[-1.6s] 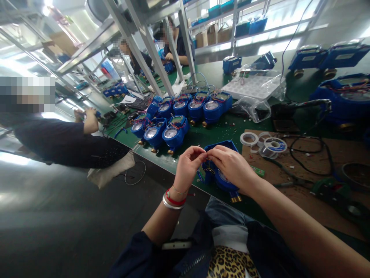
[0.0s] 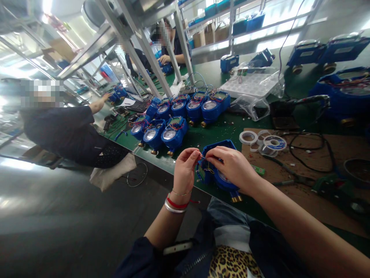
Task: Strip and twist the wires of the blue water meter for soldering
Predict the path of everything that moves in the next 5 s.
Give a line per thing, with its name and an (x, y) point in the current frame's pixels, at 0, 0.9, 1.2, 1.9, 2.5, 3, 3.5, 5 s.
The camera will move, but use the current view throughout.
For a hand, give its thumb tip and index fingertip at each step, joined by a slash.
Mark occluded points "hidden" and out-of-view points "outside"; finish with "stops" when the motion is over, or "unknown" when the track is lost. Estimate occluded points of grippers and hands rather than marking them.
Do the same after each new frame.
thin colored meter wires: (203, 158) (205, 158) (205, 160) (207, 164) (209, 163) (208, 163) (209, 161) (205, 168)
left hand: (198, 152)/(198, 151) (207, 159)/(201, 153) (204, 159)/(205, 158) (207, 163)/(207, 163) (210, 164)/(209, 165) (208, 167)/(208, 167) (209, 164)/(211, 163) (201, 172)/(202, 172)
right hand: (208, 159)/(207, 161) (213, 162)/(208, 158) (211, 161)/(207, 159) (213, 166)/(210, 163) (210, 168)/(210, 162) (210, 165)/(210, 163) (213, 161)/(212, 162) (339, 172)/outside

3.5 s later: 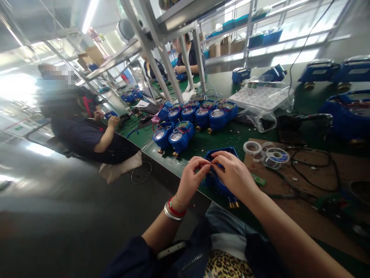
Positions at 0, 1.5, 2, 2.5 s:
thin colored meter wires: (210, 164) (206, 170) (204, 170) (203, 171)
round blue dish of brown flux: (361, 194) (361, 194) (317, 185) (225, 168)
left hand: (210, 166)/(211, 166) (202, 174)/(203, 174) (200, 171)/(201, 171) (199, 169)/(199, 172)
right hand: (214, 165)/(213, 166) (344, 192)/outside unknown

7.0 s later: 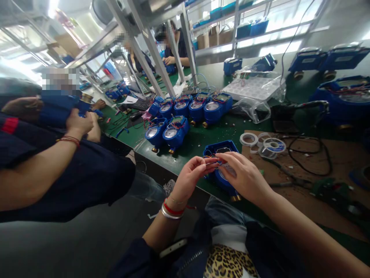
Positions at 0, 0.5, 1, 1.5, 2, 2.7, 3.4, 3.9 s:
black soldering iron: (304, 107) (304, 107) (304, 107) (304, 107) (304, 107) (315, 104) (321, 103) outside
right hand: (222, 166)/(216, 157) (223, 167)/(218, 160) (216, 164)/(210, 163) (220, 164)/(213, 161) (224, 165)/(217, 158) unknown

